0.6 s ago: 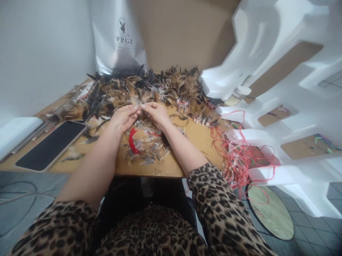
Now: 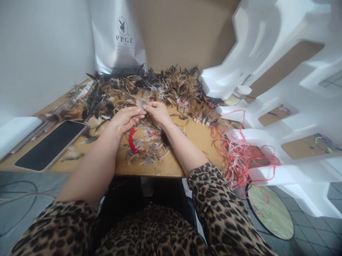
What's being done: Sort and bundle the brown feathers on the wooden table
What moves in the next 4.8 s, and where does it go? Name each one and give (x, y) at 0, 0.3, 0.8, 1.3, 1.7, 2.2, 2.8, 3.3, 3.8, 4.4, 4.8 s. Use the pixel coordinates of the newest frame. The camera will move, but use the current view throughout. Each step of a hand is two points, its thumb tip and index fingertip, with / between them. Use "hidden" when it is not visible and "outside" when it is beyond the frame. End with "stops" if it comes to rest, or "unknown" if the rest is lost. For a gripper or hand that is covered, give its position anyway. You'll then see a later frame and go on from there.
bunch of brown feathers: (141, 100) (143, 101) (131, 98) (131, 98) (137, 99) (135, 99) (135, 99) (138, 99) (142, 101) (139, 99) (137, 99)
single brown feather: hidden hidden hidden (151, 109) (151, 106) (157, 104) hidden hidden hidden hidden hidden
left hand: (142, 111)/(143, 110) (144, 113)/(144, 112) (135, 107)/(136, 107) (136, 107)/(136, 106) (140, 110)/(140, 109) (139, 109)/(139, 109) (139, 109)/(139, 109) (142, 111)/(142, 111) (144, 112)/(145, 112) (142, 110)/(141, 110) (140, 110)/(140, 110)
right hand: (143, 105)/(147, 110) (143, 106)/(145, 110) (145, 126)/(149, 126) (155, 112)/(156, 113) (155, 108)/(157, 108) (160, 110)/(158, 106) (155, 126)/(150, 122) (151, 104)/(155, 107) (146, 103)/(150, 108) (146, 114)/(147, 115) (149, 123)/(146, 123)

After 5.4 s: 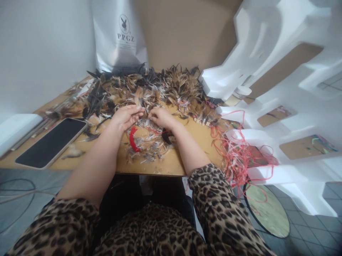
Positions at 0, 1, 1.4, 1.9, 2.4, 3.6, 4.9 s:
bunch of brown feathers: (139, 97) (146, 100) (146, 99) (146, 99) (143, 99) (147, 103) (149, 99)
left hand: (141, 109)/(141, 108) (147, 113)/(147, 113) (147, 113)/(148, 112) (146, 112)/(148, 111) (144, 110)/(144, 111) (149, 114)/(151, 112) (150, 113)/(150, 113)
right hand: (152, 118)/(149, 119) (153, 105)/(151, 105) (147, 105)/(151, 111) (146, 105)/(150, 108) (150, 113)/(154, 117) (152, 104)/(155, 104) (152, 107)/(152, 105)

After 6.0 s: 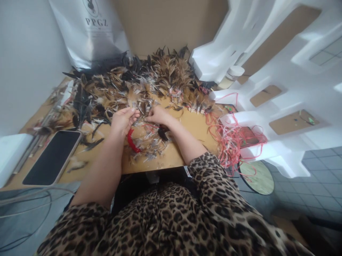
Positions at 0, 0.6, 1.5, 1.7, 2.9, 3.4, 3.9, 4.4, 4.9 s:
bunch of brown feathers: (132, 98) (132, 98) (136, 98) (136, 98) (138, 100) (131, 98) (133, 99) (135, 99) (140, 100)
single brown feather: hidden (151, 104) (143, 102) hidden hidden hidden hidden hidden hidden
left hand: (136, 109)/(137, 110) (136, 109)/(136, 110) (139, 110)/(137, 109) (140, 110)/(139, 109) (141, 112)/(141, 113) (135, 109)/(136, 110) (138, 110)/(138, 111) (140, 111)/(140, 111) (143, 114)/(143, 113)
right hand: (145, 120)/(150, 120) (154, 99)/(155, 101) (147, 99)/(147, 100) (141, 107)/(142, 107) (157, 94)/(160, 97) (148, 117)/(150, 118) (146, 104)/(148, 106) (141, 109)/(144, 110) (143, 107)/(146, 109)

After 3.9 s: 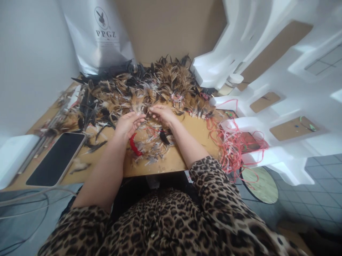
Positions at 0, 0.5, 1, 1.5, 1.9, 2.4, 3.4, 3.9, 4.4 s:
left hand: (141, 114)/(141, 114) (143, 115)/(143, 115) (146, 118)/(146, 117) (138, 111)/(139, 112) (139, 112)/(139, 113) (144, 115)/(143, 114) stops
right hand: (149, 108)/(151, 110) (144, 113)/(147, 114) (146, 111)/(149, 113) (163, 104)/(163, 105) (159, 113)/(161, 115) (144, 110)/(148, 112) (161, 105)/(161, 108) (157, 110)/(158, 112) (155, 106)/(157, 107)

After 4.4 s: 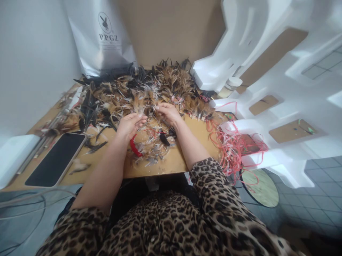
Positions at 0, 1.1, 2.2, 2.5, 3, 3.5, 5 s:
bunch of brown feathers: (139, 105) (144, 105) (144, 106) (141, 105) (131, 102) (133, 103) (137, 102)
right hand: (155, 107)/(158, 109) (147, 111)/(149, 112) (144, 112)/(148, 116) (147, 109)/(148, 113) (150, 114)/(146, 111) (163, 101)/(166, 102) (148, 108)/(154, 111)

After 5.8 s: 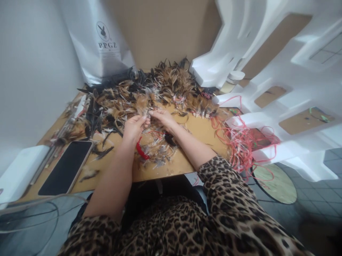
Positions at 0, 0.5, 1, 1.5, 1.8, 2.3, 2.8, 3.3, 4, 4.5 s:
bunch of brown feathers: (142, 106) (144, 107) (147, 109) (144, 107) (139, 105) (136, 107) (138, 108) (150, 112) (155, 114) (144, 107)
single brown feather: hidden hidden hidden (157, 123) (154, 122) (154, 114) (159, 107) hidden hidden hidden
left hand: (147, 116)/(147, 118) (149, 118)/(149, 120) (149, 118)/(149, 122) (148, 118)/(149, 120) (144, 115)/(145, 116) (142, 116)/(143, 115) (145, 118)/(145, 118) (151, 123)/(152, 123) (157, 127)/(157, 127) (147, 118)/(148, 117)
right hand: (149, 112)/(152, 117) (150, 116)/(153, 120) (152, 121)/(151, 122) (148, 124)/(151, 125) (147, 122)/(148, 123) (147, 116)/(152, 122) (156, 110)/(159, 116) (155, 115)/(158, 119) (162, 97)/(157, 105) (153, 111)/(152, 111)

